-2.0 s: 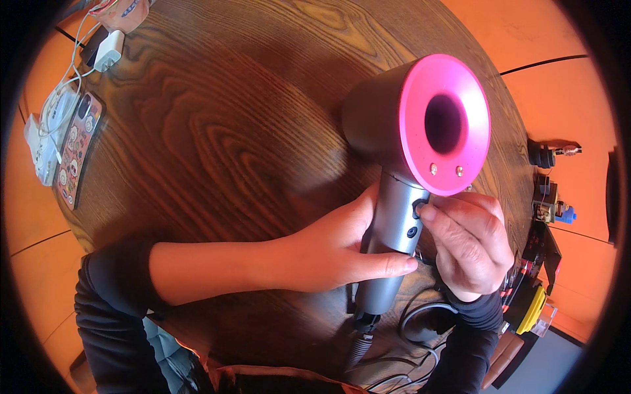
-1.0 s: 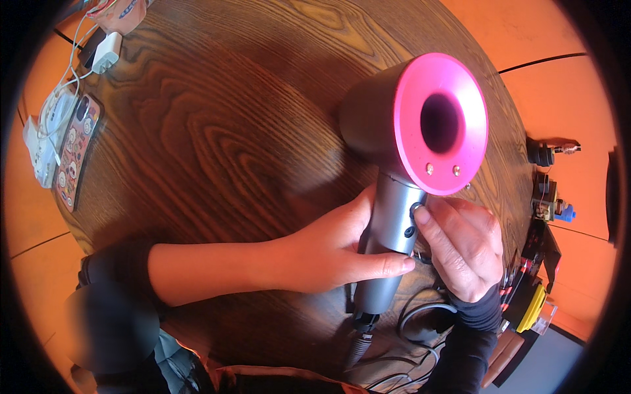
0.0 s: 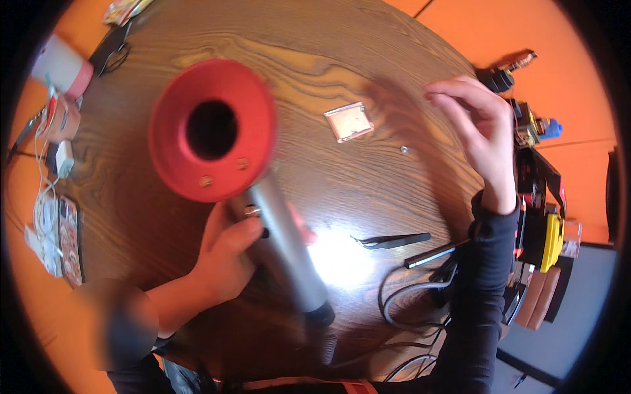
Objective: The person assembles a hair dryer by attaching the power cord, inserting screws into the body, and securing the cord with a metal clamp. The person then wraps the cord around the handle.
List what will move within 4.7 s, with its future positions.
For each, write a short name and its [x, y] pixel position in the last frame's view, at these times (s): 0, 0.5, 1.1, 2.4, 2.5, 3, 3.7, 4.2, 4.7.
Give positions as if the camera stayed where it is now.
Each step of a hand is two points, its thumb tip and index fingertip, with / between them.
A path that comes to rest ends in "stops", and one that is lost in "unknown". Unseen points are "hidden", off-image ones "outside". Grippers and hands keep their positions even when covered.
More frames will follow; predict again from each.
gray and pink hair dryer: [243, 184] [231, 165] [240, 142] [293, 166] [297, 166] [303, 165] stops
larger silver button cap: [251, 211] [237, 191] [260, 157] [318, 188] [324, 189] [332, 189] [337, 190] stops
small silver button cap: [404, 150] [404, 152] [352, 157] [290, 221] [291, 231] [271, 227] [285, 223] [283, 223] [268, 230]
left hand: [255, 219]/[278, 190] [225, 194]/[254, 166] [287, 220]/[256, 144] [323, 259]/[293, 168] [330, 264]/[297, 178] [331, 263]/[299, 179] [329, 270]/[304, 178] stops
right hand: [436, 102]/[428, 92] [408, 158]/[403, 144] [372, 152]/[363, 147] [332, 219]/[343, 190] [327, 226]/[367, 192] [327, 225]/[314, 202] [329, 221]/[326, 202] [323, 220]/[334, 199] [320, 232]/[321, 201]

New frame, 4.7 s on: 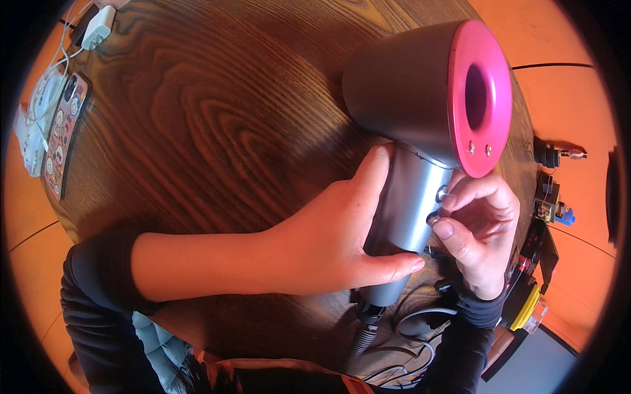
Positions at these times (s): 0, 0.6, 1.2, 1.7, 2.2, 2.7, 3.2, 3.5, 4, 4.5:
right hand: [433, 231]/[453, 204] [430, 237]/[444, 210] [430, 233]/[441, 209] [423, 236]/[438, 218] [427, 232]/[443, 211] [420, 236]/[434, 213] [429, 238]/[438, 209] [425, 229]/[441, 210] [425, 230]/[438, 209] [428, 231]/[438, 217]

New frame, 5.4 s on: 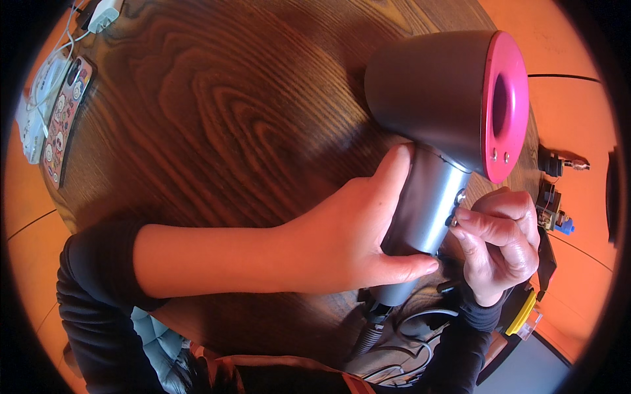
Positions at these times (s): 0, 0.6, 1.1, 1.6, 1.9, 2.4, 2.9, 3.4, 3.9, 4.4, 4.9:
gray and pink hair dryer: [445, 160] [445, 160] [445, 156] [450, 154] [479, 167] [489, 230] [495, 248] stops
larger silver button cap: [461, 196] [462, 195] [461, 195] [462, 192] [474, 200] [498, 311] [505, 318] stops
small silver button cap: [454, 223] [452, 224] [452, 218] [462, 247] [469, 272] [479, 328] [491, 333] stops
left hand: [418, 270]/[423, 170] [418, 272]/[422, 170] [417, 267]/[422, 160] [419, 267]/[423, 160] [422, 257]/[428, 148] [417, 174]/[421, 138] [361, 210]/[357, 203] [357, 307]/[339, 311] outside outside outside
right hand: [440, 228]/[455, 211] [443, 231]/[456, 213] [443, 228]/[462, 218] [457, 222]/[465, 166] [442, 211]/[458, 159] [537, 273]/[492, 246] [422, 318]/[429, 312] [352, 348]/[369, 342] [470, 306]/[480, 313] [457, 291]/[495, 290] [470, 283]/[484, 279]

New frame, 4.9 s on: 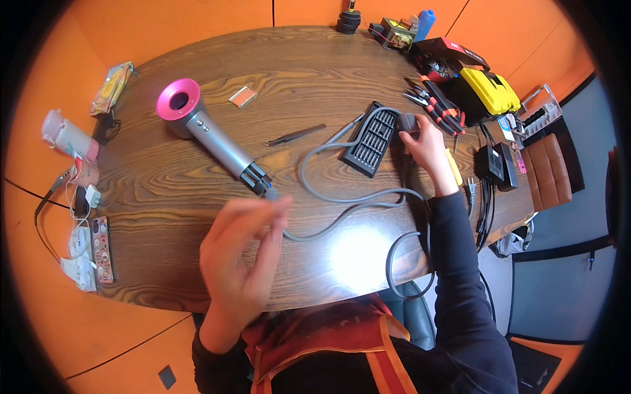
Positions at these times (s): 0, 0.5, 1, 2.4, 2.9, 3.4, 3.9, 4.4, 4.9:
perforated gray filter sleeve: [407, 123] [418, 124] [400, 155] [321, 185] [308, 173] [318, 181] [348, 191] [320, 175] [338, 151]
gray power cord: [355, 203] [355, 203] [355, 203] [394, 162] [428, 139] [390, 136] [360, 166] [406, 152] [449, 140]
left hand: [277, 231]/[282, 201] [389, 177]/[426, 116] [367, 180]/[405, 143] [357, 195]/[368, 178] [332, 192]/[310, 184] [339, 194]/[317, 188] [355, 214]/[345, 205] [335, 191]/[310, 192] [346, 168]/[325, 165]
right hand: [400, 133]/[413, 119] [415, 157]/[416, 94] [383, 213]/[415, 68] [377, 178]/[379, 160] [555, 118]/[543, 110] [521, 149]/[535, 133] [383, 188]/[362, 165] [510, 143]/[506, 130] [575, 170]/[572, 166]

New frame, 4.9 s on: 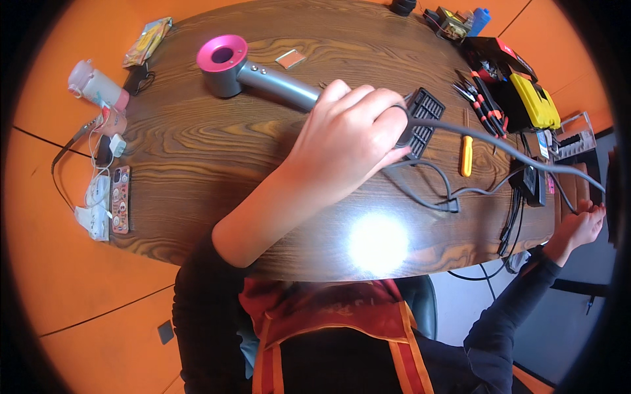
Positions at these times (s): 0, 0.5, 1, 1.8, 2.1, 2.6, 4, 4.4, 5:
perforated gray filter sleeve: [399, 126] [405, 164] [428, 181] [399, 167] [403, 155] [407, 182] [389, 184] [399, 218] [398, 228]
gray power cord: [493, 141] [491, 197] [443, 186] [487, 134] [496, 161] [472, 98] [451, 245] [455, 248] [437, 254]
left hand: [396, 146]/[377, 139] [401, 179]/[393, 172] [420, 189]/[411, 186] [413, 200]/[385, 188] [405, 185]/[382, 172] [425, 178]/[403, 178] [376, 178]/[376, 175] [401, 215]/[408, 190] [390, 233]/[400, 216]
right hand: [600, 206]/[597, 201] [587, 205]/[598, 204] [441, 198]/[449, 169] [574, 189]/[580, 180] [586, 196]/[590, 193] [402, 237]/[415, 228] [564, 250]/[566, 246] [559, 220]/[564, 208] [419, 257]/[437, 247]

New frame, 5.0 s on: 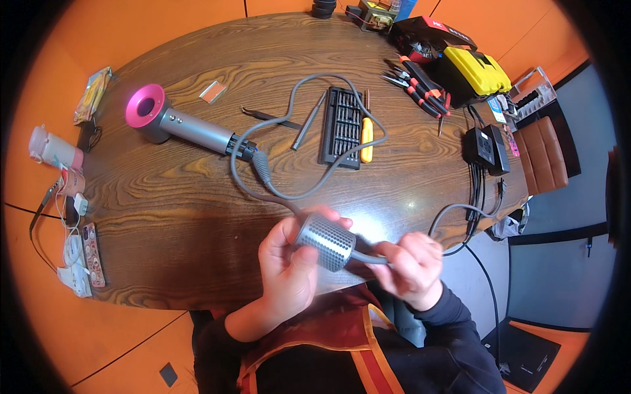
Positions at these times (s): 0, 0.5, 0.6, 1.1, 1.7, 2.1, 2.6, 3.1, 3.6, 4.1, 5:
gray and pink hair dryer: [172, 121] [172, 121] [172, 121] [172, 121] [172, 121] [150, 163] [143, 180] [156, 187] [162, 184] [163, 183] [156, 188]
perforated gray filter sleeve: [325, 242] [334, 268] [327, 268] [344, 245] [307, 250] [289, 210] [302, 212] [321, 209] [309, 209] [308, 193] [322, 200]
gray power cord: [375, 260] [427, 254] [427, 251] [400, 237] [446, 217] [412, 184] [398, 182] [363, 219] [335, 178] stops
left hand: [307, 252]/[321, 231] [321, 298]/[331, 270] [313, 294]/[323, 276] [367, 264]/[327, 267] [330, 261]/[299, 261] [282, 205]/[294, 191] [292, 206]/[299, 194] [320, 252]/[291, 221] [265, 244]/[260, 198] [237, 230]/[238, 188] [246, 204]/[229, 176]
right hand: [366, 262]/[383, 249] [510, 216]/[509, 211] [520, 207]/[518, 202] [495, 216]/[507, 188] [496, 199]/[498, 199] [512, 187]/[514, 188] [366, 231]/[361, 199] [386, 228]/[388, 221] [379, 229]/[387, 195] [342, 190]/[312, 166] [331, 218]/[327, 184]

